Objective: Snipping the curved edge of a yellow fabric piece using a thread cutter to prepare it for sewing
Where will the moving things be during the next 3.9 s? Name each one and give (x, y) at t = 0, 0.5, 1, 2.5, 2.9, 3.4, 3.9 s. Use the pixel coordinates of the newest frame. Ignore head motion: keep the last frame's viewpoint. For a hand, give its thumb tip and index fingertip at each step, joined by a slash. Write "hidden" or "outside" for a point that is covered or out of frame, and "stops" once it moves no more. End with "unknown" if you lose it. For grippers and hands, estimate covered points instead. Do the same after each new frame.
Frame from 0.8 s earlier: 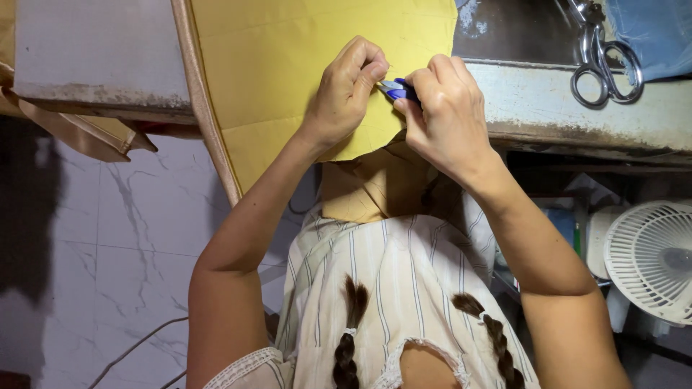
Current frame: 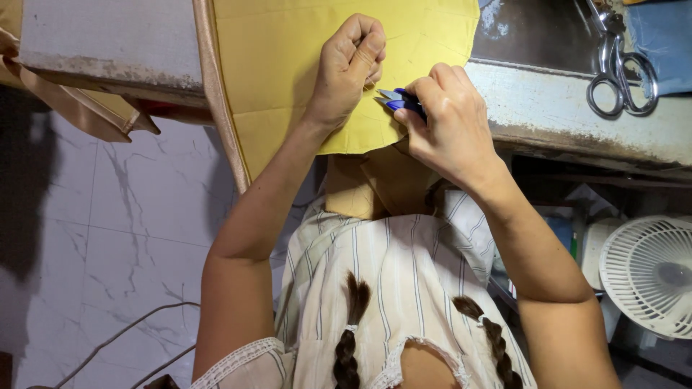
blue thread cutter: (401, 102) (394, 99) (466, 78) (368, 102) (443, 70) (522, 60) (518, 63)
yellow fabric piece with satin trim: (319, 59) (319, 59) (319, 59) (319, 59) (319, 59) (319, 59) (296, 59)
left hand: (382, 35)/(381, 48) (380, 35)/(378, 47) (456, 208)/(453, 212) (342, 82)/(339, 92) (419, 174)/(422, 184) (422, 204)/(405, 199) (355, 94)/(313, 56)
right hand: (402, 113)/(413, 97) (404, 108)/(416, 105) (462, 86)/(476, 71) (378, 110)/(379, 96) (434, 73)/(444, 59) (516, 66)/(537, 38) (518, 70)/(534, 42)

